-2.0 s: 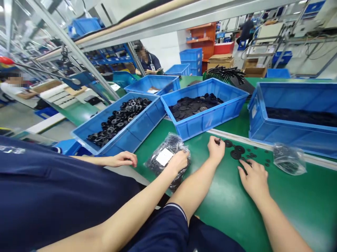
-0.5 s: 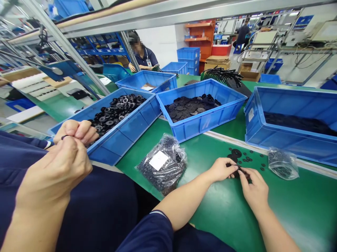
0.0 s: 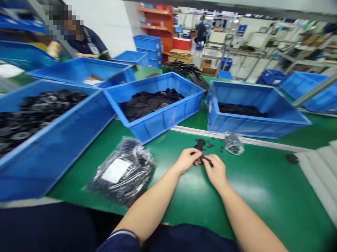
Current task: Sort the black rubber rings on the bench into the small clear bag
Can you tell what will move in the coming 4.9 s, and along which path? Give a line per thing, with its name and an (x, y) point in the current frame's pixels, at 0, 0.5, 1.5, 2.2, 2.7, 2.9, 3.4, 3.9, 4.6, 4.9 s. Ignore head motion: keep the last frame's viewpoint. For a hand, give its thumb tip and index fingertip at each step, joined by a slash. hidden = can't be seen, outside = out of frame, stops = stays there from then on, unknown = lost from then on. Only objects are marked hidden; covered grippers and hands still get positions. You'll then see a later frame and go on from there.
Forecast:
black round disc: (199, 149) (200, 149) (201, 149) (203, 152) (205, 155) (201, 153) (195, 153) (172, 101) hidden hidden
black round disc: (201, 142) (201, 142) (201, 142) (201, 142) (201, 142) (201, 142) (201, 142) (201, 142) (205, 146) (204, 155)
left hand: (205, 154)/(203, 155) (207, 156)/(204, 156) (201, 154)/(200, 154) (203, 151)/(200, 150) (208, 158)/(203, 156) (204, 152)/(198, 152) (199, 150)/(196, 147) (175, 99)/(172, 96) (202, 151)/(203, 144) (202, 157)/(203, 150)
right hand: (206, 160)/(203, 159) (206, 160)/(202, 159) (218, 157)/(218, 155) (211, 156)/(209, 154) (206, 158)/(203, 155) (210, 156)/(211, 150) (215, 156)/(213, 150) (215, 155)/(215, 151) (217, 156)/(213, 155) (219, 157)/(214, 155)

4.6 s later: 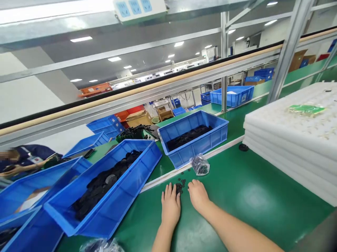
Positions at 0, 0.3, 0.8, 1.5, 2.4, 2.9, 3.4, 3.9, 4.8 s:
black round disc: (179, 188) (182, 199) (180, 203) (178, 200) (179, 201) (173, 199) (163, 188) hidden hidden
left hand: (177, 196)/(177, 187) (181, 202)/(179, 193) (180, 208)/(179, 202) (177, 204)/(177, 206) (181, 202)/(179, 201) (174, 197)/(173, 197) (162, 184)/(160, 182) (178, 220)/(174, 211) unknown
right hand: (192, 190)/(189, 191) (194, 190)/(191, 191) (186, 206)/(182, 209) (183, 198)/(182, 202) (183, 205)/(182, 198) (185, 194)/(185, 193) (185, 186)/(185, 187) stops

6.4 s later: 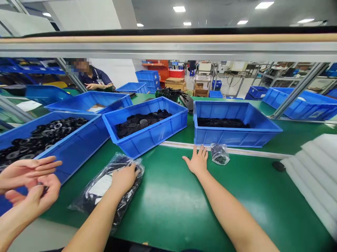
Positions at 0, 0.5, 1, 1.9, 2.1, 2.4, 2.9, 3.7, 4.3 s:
handful of black rubber rings: hidden (131, 165) (127, 159) (185, 165) (184, 171) (182, 168) (193, 175) (193, 175) (201, 176)
left hand: (141, 167)/(137, 168) (134, 166)/(134, 167) (130, 154)/(130, 155) (192, 171)/(192, 170) (190, 169)/(192, 169) (181, 162)/(183, 166) (185, 166)/(186, 163) (190, 173)/(190, 168) (227, 203)/(223, 179)
right hand: (184, 156)/(196, 145) (189, 156)/(196, 148) (186, 155)/(195, 147) (187, 192)/(193, 173) (183, 179)/(193, 162) (182, 177)/(182, 163) (196, 175)/(194, 163) (220, 156)/(216, 154) (218, 153)/(214, 150)

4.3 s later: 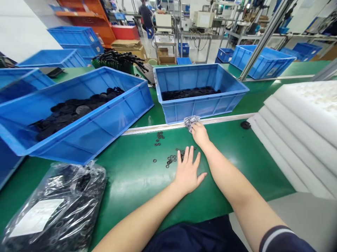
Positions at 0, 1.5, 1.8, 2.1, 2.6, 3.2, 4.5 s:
handful of black rubber rings: (176, 158) (172, 163) (172, 163) (172, 163) (172, 163) (178, 163) (176, 167)
left hand: (207, 173)/(200, 152) (188, 163)/(182, 147) (185, 162)/(181, 149) (190, 169)/(184, 155) (186, 166)/(179, 164) (181, 167)/(178, 160) unknown
right hand: (192, 127)/(188, 125) (194, 128)/(191, 127) (201, 124)/(202, 125) (208, 129)/(209, 131) (207, 139)/(207, 138) (192, 153)/(190, 153) (190, 141)/(193, 145)

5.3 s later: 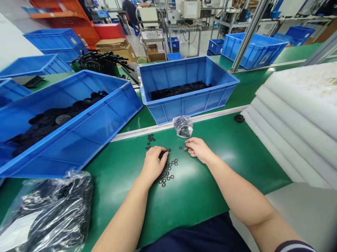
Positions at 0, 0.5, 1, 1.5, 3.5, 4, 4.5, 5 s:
left hand: (167, 153)/(167, 153) (171, 151)/(172, 148) (219, 171)/(229, 167) (186, 196)/(189, 189) unknown
right hand: (185, 144)/(186, 143) (184, 167)/(178, 172) (185, 147)/(186, 149) (188, 143)/(186, 144) (188, 146)/(191, 144) (193, 139)/(192, 136) (193, 140)/(191, 136) (181, 149)/(180, 147)

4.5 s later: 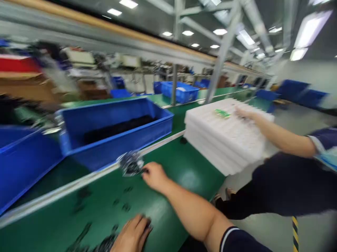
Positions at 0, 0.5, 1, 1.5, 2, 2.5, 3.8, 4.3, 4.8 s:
left hand: (150, 227)/(153, 224) (115, 218)/(119, 216) (114, 205)/(117, 204) (115, 206)/(119, 205) (117, 211)/(120, 207) (116, 213)/(118, 206) (117, 213)/(119, 203) unknown
right hand: (144, 176)/(142, 172) (132, 192)/(130, 191) (130, 193)/(129, 193) (132, 192)/(130, 191) (129, 204)/(133, 201) (144, 188)/(147, 178) (141, 177)/(140, 179) (117, 211)/(116, 210) (140, 184)/(144, 180)

